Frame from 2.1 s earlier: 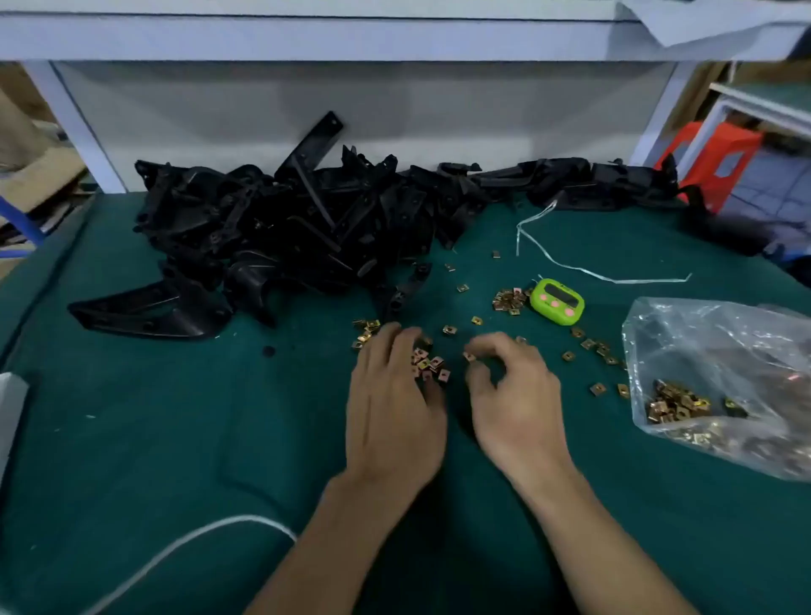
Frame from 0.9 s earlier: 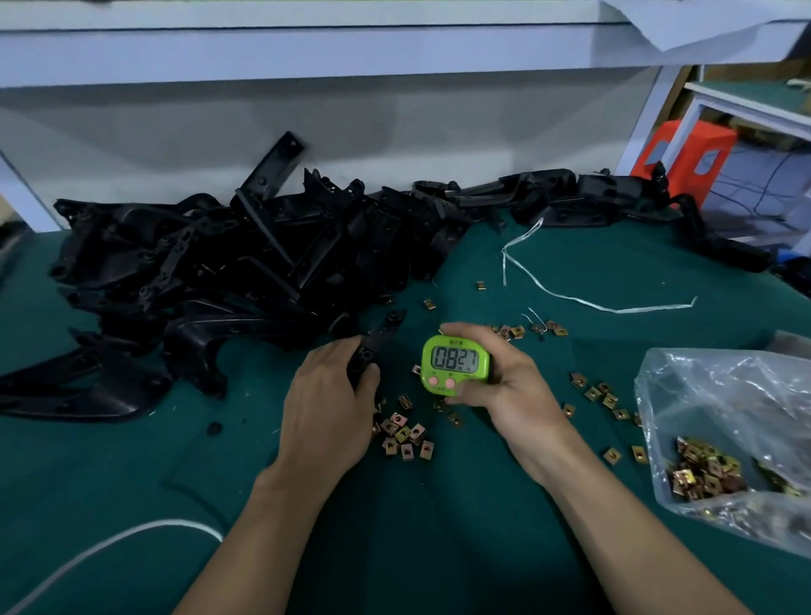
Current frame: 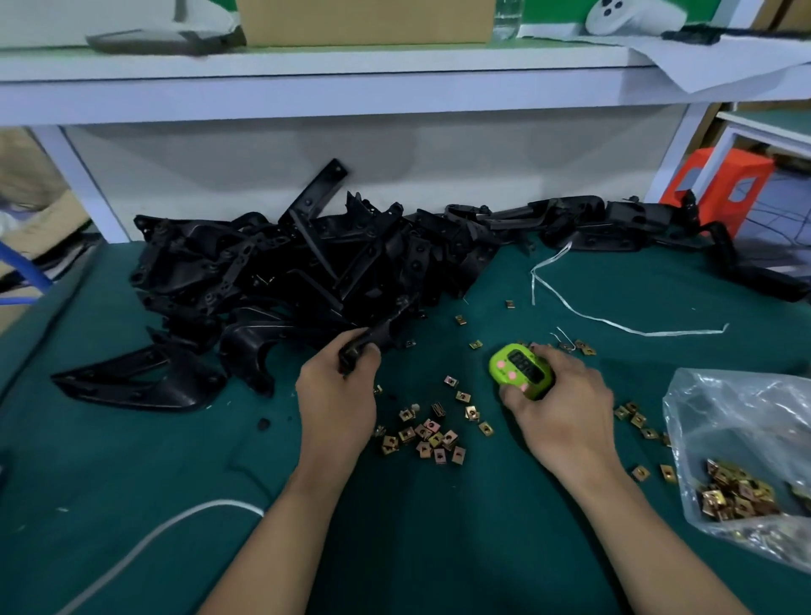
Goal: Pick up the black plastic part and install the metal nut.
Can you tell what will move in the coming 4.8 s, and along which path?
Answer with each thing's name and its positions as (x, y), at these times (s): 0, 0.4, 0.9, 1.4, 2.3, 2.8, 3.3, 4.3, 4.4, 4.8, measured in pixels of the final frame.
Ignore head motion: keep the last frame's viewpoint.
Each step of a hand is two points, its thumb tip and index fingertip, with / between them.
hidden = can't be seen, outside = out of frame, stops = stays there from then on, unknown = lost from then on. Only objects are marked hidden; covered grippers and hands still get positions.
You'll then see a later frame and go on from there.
black angled plastic part: (374, 340) (392, 385) (428, 448) (427, 393) (434, 422) (435, 421) (421, 425) (428, 425) (421, 424) (417, 435)
brass clip nut: hidden hidden hidden hidden (367, 411) (386, 420) (383, 426) (386, 427) (388, 427) (394, 444)
left hand: (371, 341)/(381, 335) (405, 410)/(413, 352) (391, 439)/(389, 406) (406, 441)/(424, 405) (367, 415)/(375, 399) (386, 432)/(390, 415) (372, 438)/(388, 415) (385, 434)/(391, 415) (383, 432)/(391, 412) (383, 451)/(399, 431)
right hand: (506, 388)/(532, 349) (393, 361)/(375, 377) (430, 387)/(427, 428) (407, 390)/(418, 359) (423, 414)/(419, 411) (397, 418)/(401, 413) (395, 439)/(401, 433) (381, 447)/(392, 431) (381, 448)/(409, 444) (396, 460)/(408, 452)

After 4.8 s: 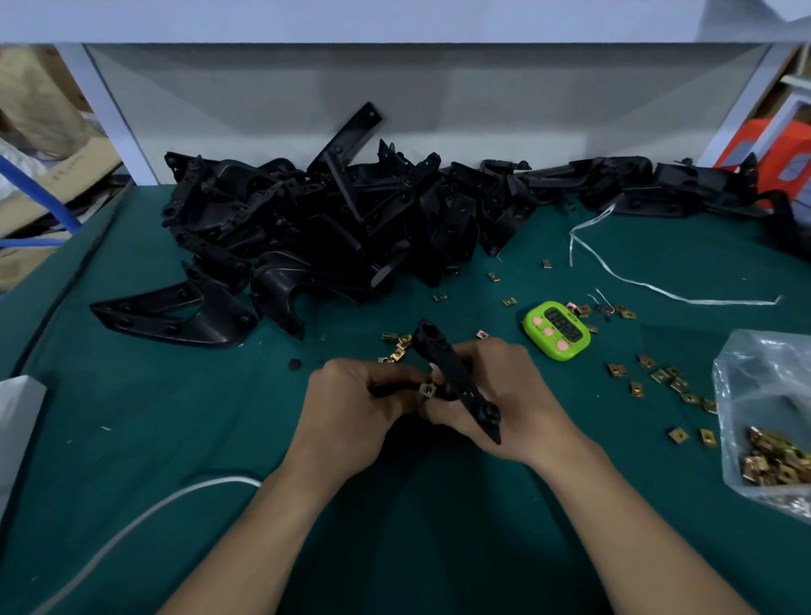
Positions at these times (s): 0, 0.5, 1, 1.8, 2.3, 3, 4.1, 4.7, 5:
black angled plastic part: (456, 378) (467, 371) (465, 372) (464, 349) (474, 343) (471, 341) (464, 381) (483, 331) (476, 353)
left hand: (414, 396)/(433, 377) (424, 393)/(443, 375) (419, 392)/(439, 386) (423, 387)/(418, 386) (429, 385)/(422, 400) (432, 374)/(423, 399) (428, 392)/(437, 367) (435, 382)/(446, 373) (419, 374)/(433, 377)
right hand: (429, 404)/(442, 398) (429, 409)/(453, 398) (422, 403)/(460, 395) (430, 386)/(436, 389) (425, 402)/(440, 397) (423, 398)/(435, 398) (469, 396)/(468, 385) (445, 350)/(468, 390) (448, 383)/(436, 374)

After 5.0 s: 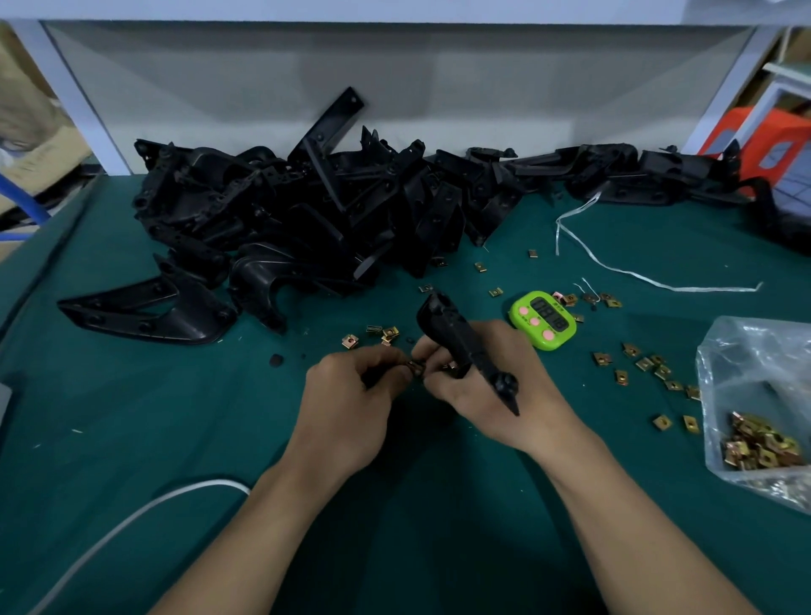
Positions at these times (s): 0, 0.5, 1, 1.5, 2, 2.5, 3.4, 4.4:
black angled plastic part: (461, 345) (469, 347) (461, 335) (468, 333) (462, 373) (420, 431) (420, 403) (441, 387)
brass clip nut: (417, 369) (418, 368) (411, 369) (414, 369) (380, 347) (404, 359) (379, 335) (417, 375)
left hand: (404, 367)/(418, 370) (420, 371)/(418, 374) (413, 379)/(420, 359) (427, 382)/(419, 367) (383, 358)/(379, 345) (407, 367)/(404, 354) (368, 333)/(374, 322) (414, 384)/(415, 372)
right hand: (434, 376)/(421, 368) (428, 374)/(412, 363) (422, 366)/(421, 369) (426, 363)/(423, 369) (450, 401)/(451, 387) (411, 362)/(397, 339) (450, 388)/(413, 363) (460, 312)/(468, 361)

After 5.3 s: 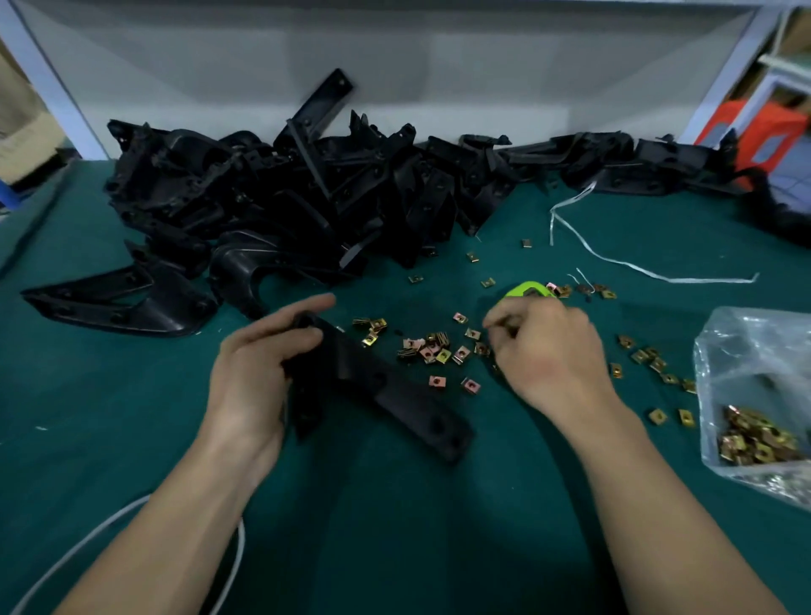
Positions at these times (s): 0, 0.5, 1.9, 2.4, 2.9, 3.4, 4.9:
black angled plastic part: (367, 378) (400, 382) (411, 404) (411, 404) (411, 404) (410, 380) (427, 364)
brass clip nut: hidden hidden hidden hidden hidden (389, 374) (414, 343)
brass clip nut: hidden hidden (385, 342) (400, 353) (339, 329) (345, 326) (413, 389)
left hand: (317, 339)/(332, 301) (353, 339)/(345, 301) (376, 339)/(380, 321) (387, 350)/(395, 355) (327, 319)/(334, 316) (350, 334)/(348, 323) (411, 398)/(410, 412)
right hand: (495, 327)/(482, 330) (461, 334)/(453, 333) (394, 358)/(386, 334) (396, 365)/(396, 355) (426, 336)/(427, 348) (441, 367)/(439, 345) (467, 357)/(451, 345)

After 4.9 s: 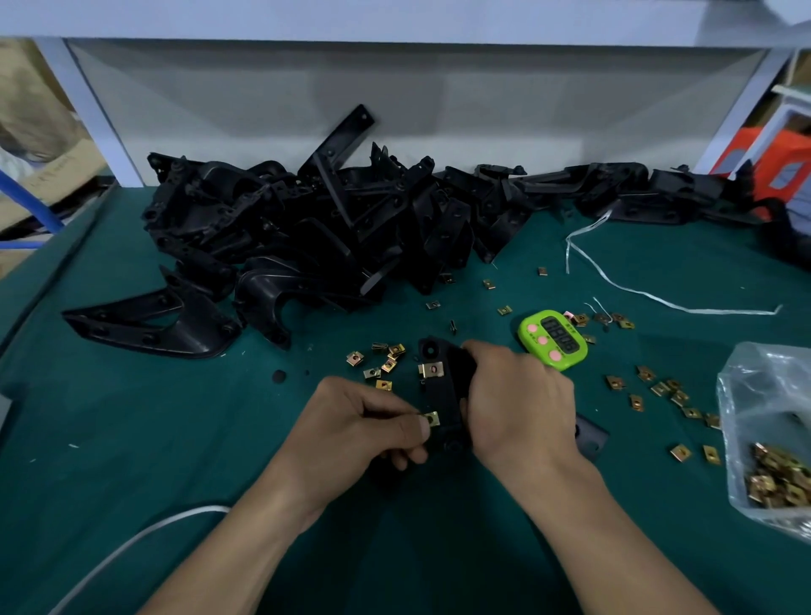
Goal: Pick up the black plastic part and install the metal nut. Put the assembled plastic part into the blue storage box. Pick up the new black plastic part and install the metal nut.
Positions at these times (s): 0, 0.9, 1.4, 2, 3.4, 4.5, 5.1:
black angled plastic part: (449, 396) (468, 392) outside outside hidden hidden hidden
brass clip nut: (432, 370) (438, 360) outside hidden hidden hidden hidden
brass clip nut: (432, 418) (462, 418) hidden hidden hidden hidden hidden
bunch of black plastic parts: (623, 191) (623, 191) (623, 191) (623, 191) (623, 191) (529, 184) (536, 202)
left hand: (430, 427)/(429, 442) (489, 442)/(454, 456) (773, 291)/outside outside (338, 255)/(302, 221) (458, 204)/(444, 171) (465, 282)/(462, 250)
right hand: (485, 386)/(469, 373) (448, 383)/(461, 374) outside outside (620, 226)/(655, 216) (536, 234)/(550, 206) (503, 279)/(488, 239)

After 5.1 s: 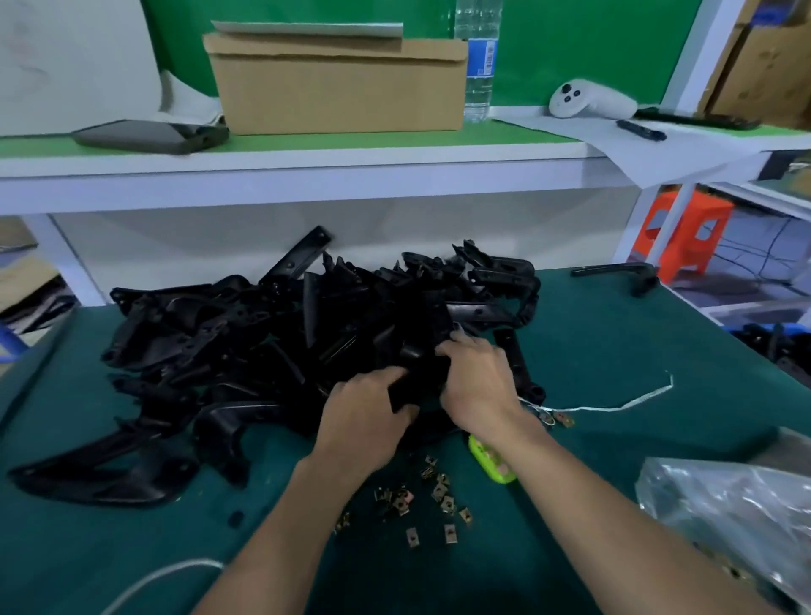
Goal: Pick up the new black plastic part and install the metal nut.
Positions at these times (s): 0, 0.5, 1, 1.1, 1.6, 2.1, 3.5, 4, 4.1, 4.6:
black angled plastic part: (424, 380) (417, 446) (432, 451) (440, 453) (445, 459) (441, 466) (425, 484) (420, 490) (422, 491) (469, 450)
brass clip nut: hidden hidden hidden hidden (397, 492) (407, 472) (402, 477) (410, 480) (413, 482) (461, 432)
left hand: (414, 400)/(410, 367) (383, 443)/(406, 417) (374, 448)/(391, 436) (372, 469)/(384, 458) (381, 501)/(400, 478) (399, 477)/(413, 467) (389, 462)/(410, 480) (389, 466)/(405, 500) (396, 467)/(401, 522) (392, 507)/(411, 494)
right hand: (451, 389)/(435, 350) (372, 482)/(384, 413) (445, 507)/(433, 474) (460, 507)/(450, 485) (465, 503)/(453, 489) (450, 507)/(445, 497) (436, 515)/(433, 509) (423, 508)/(428, 516) (430, 515)/(432, 518) (499, 495)/(485, 488)

